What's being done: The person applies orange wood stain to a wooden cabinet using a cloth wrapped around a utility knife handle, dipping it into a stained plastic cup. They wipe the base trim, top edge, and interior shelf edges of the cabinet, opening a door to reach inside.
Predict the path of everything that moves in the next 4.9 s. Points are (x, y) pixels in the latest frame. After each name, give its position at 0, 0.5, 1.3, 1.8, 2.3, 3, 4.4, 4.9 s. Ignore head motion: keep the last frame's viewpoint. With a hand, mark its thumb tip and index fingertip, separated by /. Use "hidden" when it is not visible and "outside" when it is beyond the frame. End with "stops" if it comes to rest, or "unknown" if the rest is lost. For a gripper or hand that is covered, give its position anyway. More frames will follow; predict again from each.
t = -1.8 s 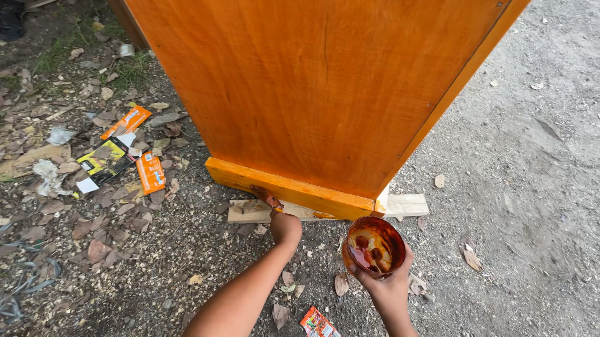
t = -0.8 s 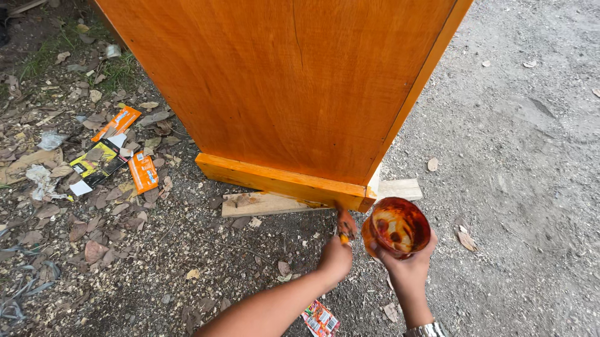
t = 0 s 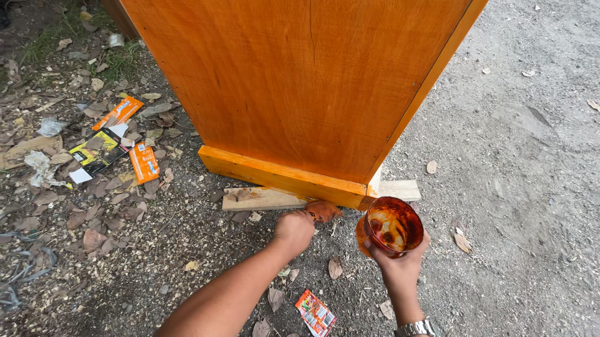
yellow and black handled tool with stained cloth: (317, 213) (276, 201) (236, 183) (333, 217) (355, 223) (172, 176) (322, 194) (343, 195)
stained plastic cup: (391, 227) (384, 226) (360, 225) (407, 233) (425, 233) (393, 219) (422, 198) (455, 195)
left hand: (301, 227)/(298, 217) (261, 212)/(260, 205) (248, 191)/(248, 191) (344, 237)/(339, 236) (343, 234)/(334, 234) (171, 190)/(166, 195) (339, 218)/(336, 218) (328, 203)/(324, 204)
right hand: (367, 243)/(411, 224) (360, 242)/(402, 223) (340, 244)/(381, 215) (381, 249)/(427, 229) (397, 249)/(446, 232) (368, 235)/(414, 217) (402, 215)/(443, 194) (433, 212)/(477, 190)

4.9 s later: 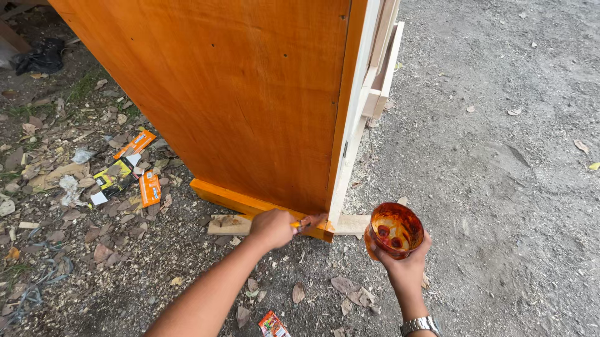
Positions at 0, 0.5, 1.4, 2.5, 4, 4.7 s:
yellow and black handled tool with stained cloth: (305, 224) (319, 228) (183, 183) (339, 222) (385, 202) (365, 199)
stained plastic cup: (395, 231) (394, 238) (346, 227) (387, 179) (374, 210) (358, 208)
left hand: (290, 231)/(287, 231) (310, 237)/(304, 237) (175, 190)/(185, 186) (329, 220)/(333, 219) (395, 203)/(379, 197) (373, 206)/(359, 193)
right hand: (373, 246)/(416, 228) (374, 253)/(417, 233) (325, 238)/(367, 226) (370, 189)/(401, 176) (365, 231)/(381, 184) (352, 231)/(355, 185)

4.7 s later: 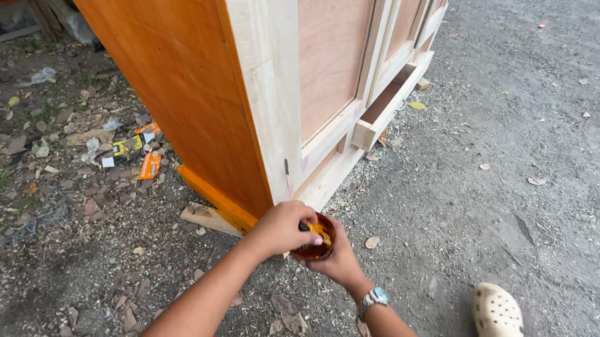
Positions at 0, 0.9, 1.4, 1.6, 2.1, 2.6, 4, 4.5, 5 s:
yellow and black handled tool with stained cloth: (315, 232) (328, 203) (341, 180) (348, 173) (363, 156) (377, 147) (356, 109) (362, 122) (346, 140)
stained plastic cup: (314, 241) (334, 203) (351, 180) (360, 176) (374, 161) (387, 154) (362, 128) (372, 138) (358, 156)
pale wooden drawer with metal handle: (400, 97) (400, 97) (400, 97) (400, 97) (400, 97) (400, 97) (385, 99) (380, 101) (380, 101)
left hand: (320, 242)/(312, 225) (292, 235)/(286, 237) (290, 236)/(262, 239) (304, 213)/(279, 216) (294, 219)/(274, 223) (348, 181)/(339, 165) (347, 202)/(346, 195) (337, 195)/(332, 200) (299, 221)/(297, 219)
right hand: (299, 263)/(319, 217) (347, 220)/(325, 187) (359, 198)/(349, 161) (366, 192)/(359, 161) (376, 177)/(375, 147) (387, 169)/(391, 140) (362, 140)/(360, 115) (375, 150)/(368, 123) (365, 171)/(356, 144)

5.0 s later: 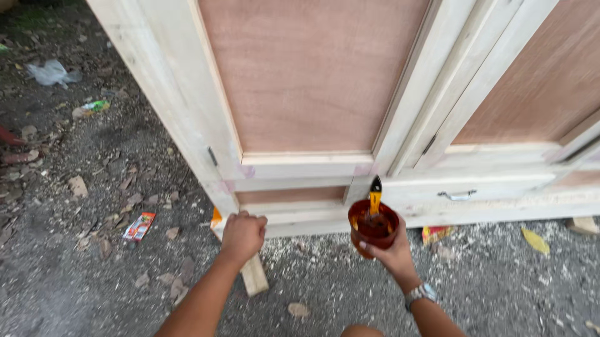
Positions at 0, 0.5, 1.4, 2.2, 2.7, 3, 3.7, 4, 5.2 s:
yellow and black handled tool with stained cloth: (375, 202) (348, 203) (356, 218) (442, 216) (458, 210) (467, 204) (491, 209) (486, 210) (548, 220)
stained plastic cup: (373, 227) (351, 232) (373, 236) (459, 234) (473, 229) (481, 225) (507, 232) (503, 233) (562, 247)
left hand: (261, 231)/(262, 229) (269, 231)/(264, 226) (250, 224)/(243, 220) (308, 213)/(283, 215) (395, 209)/(370, 209) (444, 222)/(444, 224) (384, 230)/(372, 205) (419, 228)/(422, 219) (413, 224)/(389, 208)
right hand: (362, 248)/(386, 214) (340, 252)/(367, 214) (384, 261)/(372, 214) (472, 256)/(452, 210) (483, 251)/(469, 209) (485, 244)/(478, 204) (510, 255)/(507, 213) (508, 255)/(501, 211) (563, 269)/(569, 229)

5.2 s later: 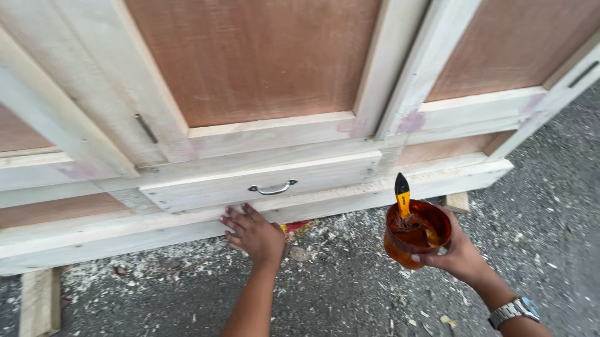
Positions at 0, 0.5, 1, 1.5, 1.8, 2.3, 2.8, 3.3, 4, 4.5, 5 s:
yellow and black handled tool with stained cloth: (403, 204) (446, 212) (487, 212) (505, 222) (519, 218) (535, 214) (564, 223) (567, 226) (528, 208) (504, 203) (480, 197)
stained plastic cup: (415, 234) (454, 245) (487, 246) (503, 256) (516, 251) (525, 245) (549, 251) (543, 251) (520, 242) (498, 234) (480, 231)
left hand: (272, 223)/(243, 206) (397, 222)/(410, 205) (394, 215)/(385, 180) (395, 201)/(382, 181) (422, 209)/(419, 177) (451, 214)/(453, 174) (471, 210)/(475, 175) (487, 195)/(490, 171) (384, 200)/(396, 176) (407, 211)/(407, 169) (434, 248)/(440, 238)
right hand: (412, 261)/(426, 211) (447, 269)/(466, 224) (479, 268)/(503, 229) (492, 276)/(517, 241) (503, 270)/(535, 240) (509, 259)/(546, 236) (530, 259)/(575, 249) (525, 255)/(566, 249) (501, 258)/(545, 233) (483, 248)/(521, 226) (466, 245)/(501, 217)

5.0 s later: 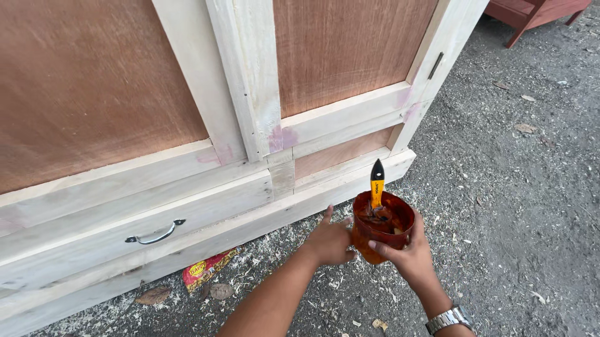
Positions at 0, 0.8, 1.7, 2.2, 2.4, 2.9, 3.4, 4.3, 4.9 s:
yellow and black handled tool with stained cloth: (377, 192) (276, 207) outside outside outside hidden hidden hidden hidden
stained plastic cup: (382, 226) (293, 237) (53, 256) outside outside hidden hidden hidden hidden
left hand: (351, 249)/(357, 237) (262, 224)/(260, 205) outside outside unknown
right hand: (369, 244)/(400, 208) (293, 264)/(301, 206) (52, 296)/(51, 212) outside outside unknown

